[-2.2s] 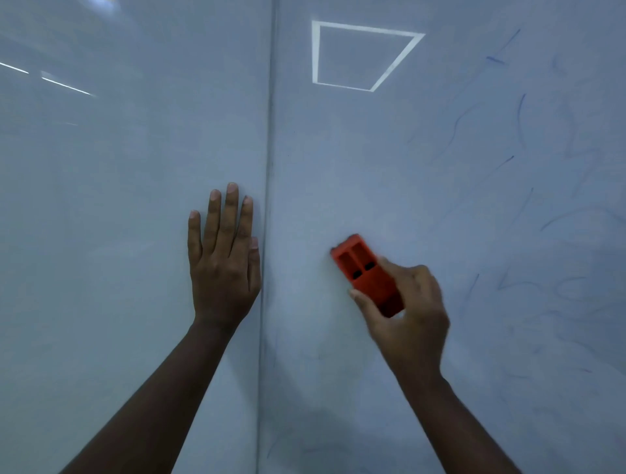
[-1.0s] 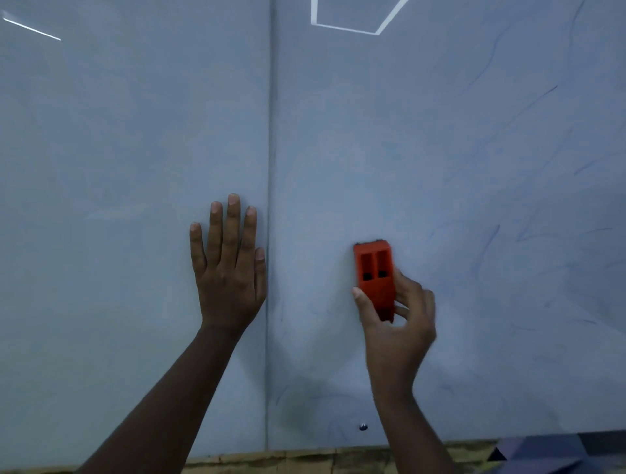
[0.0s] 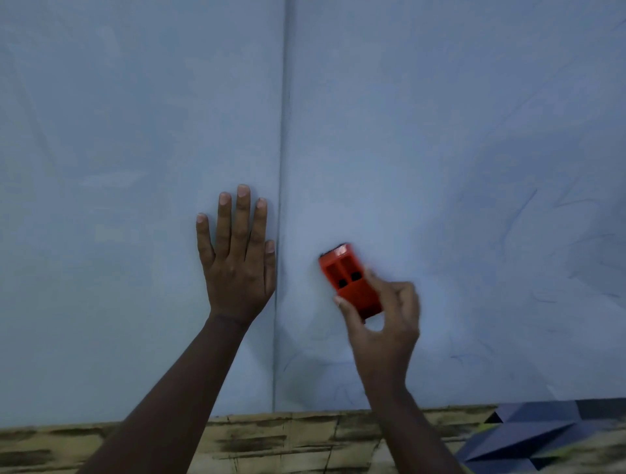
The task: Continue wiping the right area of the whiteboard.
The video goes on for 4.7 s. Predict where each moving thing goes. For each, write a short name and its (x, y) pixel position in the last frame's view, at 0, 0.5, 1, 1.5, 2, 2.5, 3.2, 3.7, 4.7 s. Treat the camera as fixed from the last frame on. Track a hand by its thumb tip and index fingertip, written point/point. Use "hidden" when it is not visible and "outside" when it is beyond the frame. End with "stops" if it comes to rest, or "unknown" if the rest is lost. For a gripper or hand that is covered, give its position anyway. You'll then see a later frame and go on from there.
red whiteboard eraser: (351, 281) (329, 323) (301, 361) (386, 334) (335, 376) (295, 391) (324, 388) (327, 380) (333, 389)
left hand: (261, 238)/(249, 199) (264, 272)/(252, 237) (265, 273)/(252, 239) (265, 289)/(254, 258) (268, 296)/(256, 266) (270, 303)/(260, 272) (272, 327)/(267, 300) (271, 327)/(270, 302) (310, 315)/(314, 288)
right hand: (341, 296)/(369, 271) (329, 335)/(347, 307) (301, 377)/(307, 348) (370, 345)/(400, 338) (320, 379)/(346, 384) (270, 406)/(298, 401) (327, 387)/(330, 387) (324, 377)/(339, 371) (335, 388)/(337, 389)

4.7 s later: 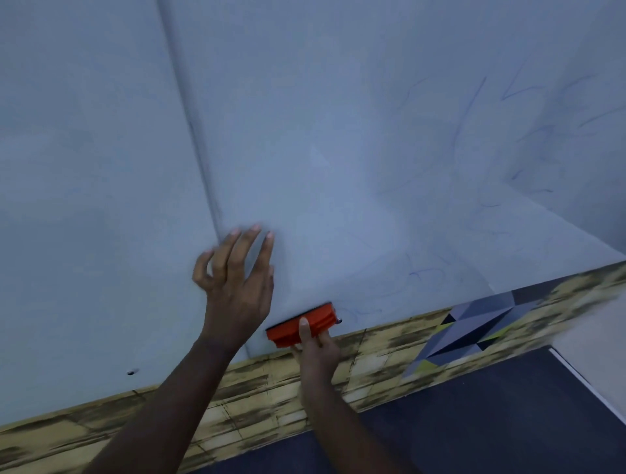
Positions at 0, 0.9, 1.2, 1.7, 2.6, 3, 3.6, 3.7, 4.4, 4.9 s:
red whiteboard eraser: (302, 324) (360, 305) (348, 306) (381, 326) (331, 309) (414, 237) (337, 306) (338, 310) (359, 264) (378, 231)
left hand: (263, 257)/(261, 227) (288, 242)/(286, 207) (292, 247)/(284, 215) (293, 249)/(283, 217) (297, 254)/(284, 224) (298, 257)/(285, 227) (295, 258)/(281, 229) (294, 258)/(279, 229) (293, 251)/(281, 222) (296, 178)/(290, 137)
right hand: (304, 323)/(306, 323) (364, 301)/(380, 301) (359, 302)/(374, 305) (388, 322)/(384, 329) (330, 324)/(336, 291) (405, 243)/(440, 228) (338, 315)/(336, 291) (342, 318)/(331, 298) (355, 289)/(360, 253) (368, 251)/(382, 206)

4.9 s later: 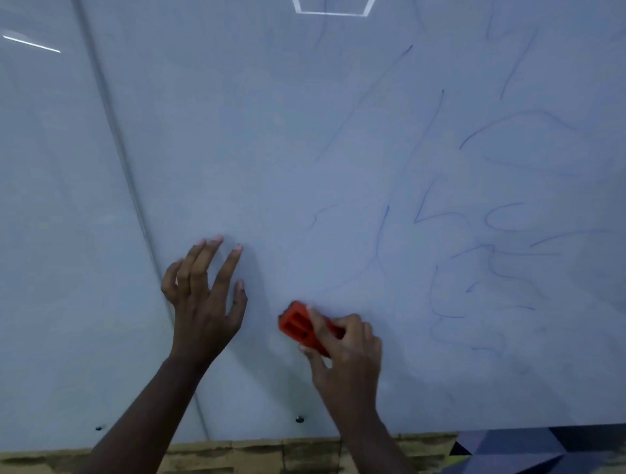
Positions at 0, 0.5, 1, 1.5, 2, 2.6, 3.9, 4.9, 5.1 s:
red whiteboard eraser: (311, 329) (311, 308) (357, 232) (346, 224) (354, 217) (321, 181) (286, 125) (270, 64) (296, 6)
left hand: (233, 275)/(226, 244) (229, 248)/(211, 209) (231, 247)/(212, 208) (233, 247)/(214, 208) (222, 183)/(198, 134) (222, 185)/(200, 139) (181, 65)/(170, 7) outside outside
right hand: (303, 348)/(314, 306) (299, 328)/(315, 288) (341, 251)/(368, 205) (333, 244)/(358, 207) (349, 229)/(376, 189) (314, 196)/(345, 159) (275, 143)/(293, 95) (260, 83)/(278, 28) (305, 17)/outside

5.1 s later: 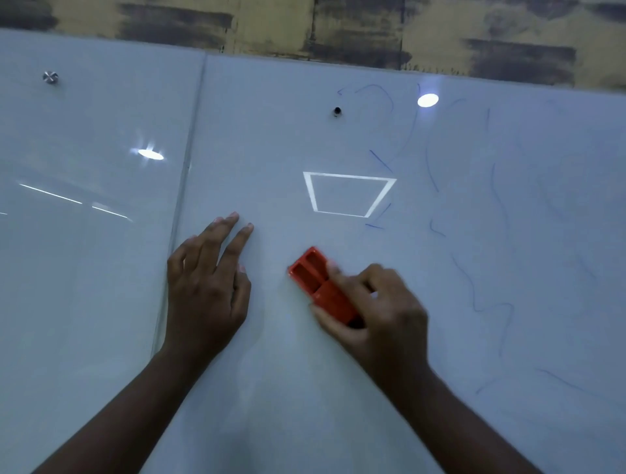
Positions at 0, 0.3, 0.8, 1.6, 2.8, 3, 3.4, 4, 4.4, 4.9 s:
red whiteboard eraser: (326, 287) (434, 233) (331, 276) (384, 166) (386, 109) (392, 97) (402, 74) (431, 72) (424, 97) (506, 105)
left hand: (233, 266)/(239, 226) (234, 260)/(236, 218) (265, 197)/(257, 148) (265, 197)/(260, 149) (306, 146)/(297, 104) (304, 147)/(297, 106) (304, 149)/(296, 110) (297, 151)/(293, 117) (318, 156)/(310, 122) (401, 174)/(390, 134)
right hand: (332, 294)/(348, 258) (420, 245)/(455, 215) (325, 295)/(337, 250) (360, 182)/(385, 148) (374, 120)/(403, 81) (396, 106)/(417, 65) (394, 86)/(402, 51) (437, 86)/(445, 50) (426, 125)/(436, 86) (506, 129)/(530, 90)

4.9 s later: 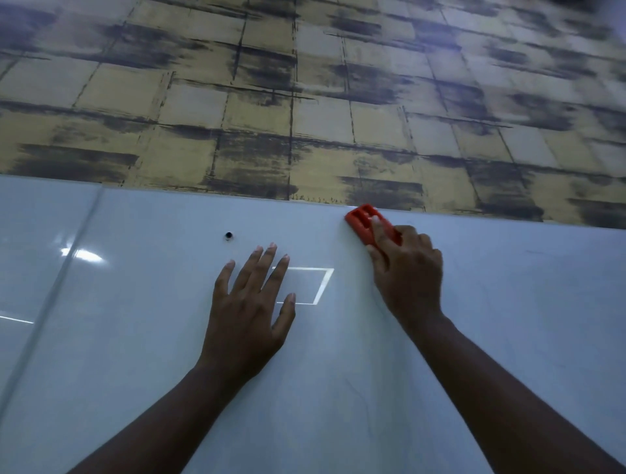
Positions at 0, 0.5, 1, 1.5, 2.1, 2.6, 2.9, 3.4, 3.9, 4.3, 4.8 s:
red whiteboard eraser: (373, 229) (362, 254) (364, 275) (375, 298) (372, 334) (390, 353) (358, 442) (461, 382) outside (483, 415) outside
left hand: (287, 294)/(278, 256) (286, 302)/(279, 261) (280, 315)/(275, 273) (278, 330)/(271, 285) (279, 371)/(269, 321) (279, 401)/(268, 349) (277, 412)/(267, 359) (275, 440)/(267, 384) (275, 462)/(265, 402) outside/(263, 425) outside/(264, 456)
right hand: (377, 248)/(388, 218) (357, 274)/(370, 242) (368, 290)/(373, 256) (367, 322)/(377, 287) (389, 352)/(385, 317) (395, 375)/(397, 336) (373, 461)/(361, 424) (456, 398)/(471, 361) outside (471, 429)/(487, 386) outside

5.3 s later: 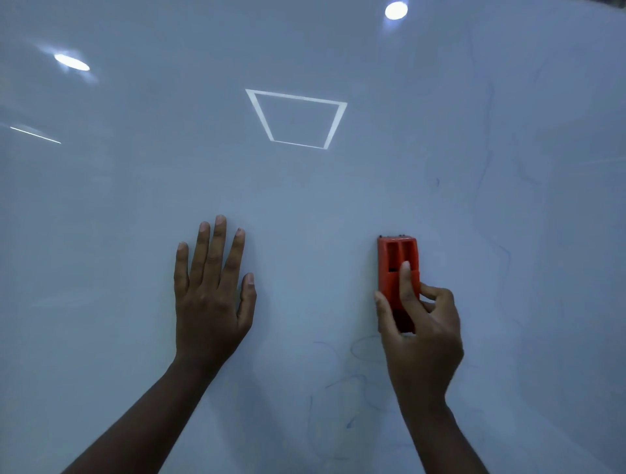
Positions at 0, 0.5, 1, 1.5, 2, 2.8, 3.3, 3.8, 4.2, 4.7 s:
red whiteboard eraser: (399, 281) (305, 332) (412, 300) (318, 378) (422, 364) (369, 402) (294, 473) (339, 419) outside (391, 472)
left hand: (241, 273)/(228, 231) (243, 286)/(228, 243) (247, 311)/(231, 270) (252, 325)/(234, 286) (252, 342)/(237, 304) (252, 362)/(238, 325) (252, 373)/(238, 337) (252, 383)/(239, 347) (251, 392)/(239, 357) (251, 412)/(239, 376)
right hand: (381, 296)/(406, 266) (298, 359)/(308, 323) (394, 311)/(441, 282) (313, 405)/(330, 355) (403, 377)/(448, 347) (364, 430)/(399, 388) outside/(304, 452) (330, 449)/(359, 404) outside outside/(408, 467)

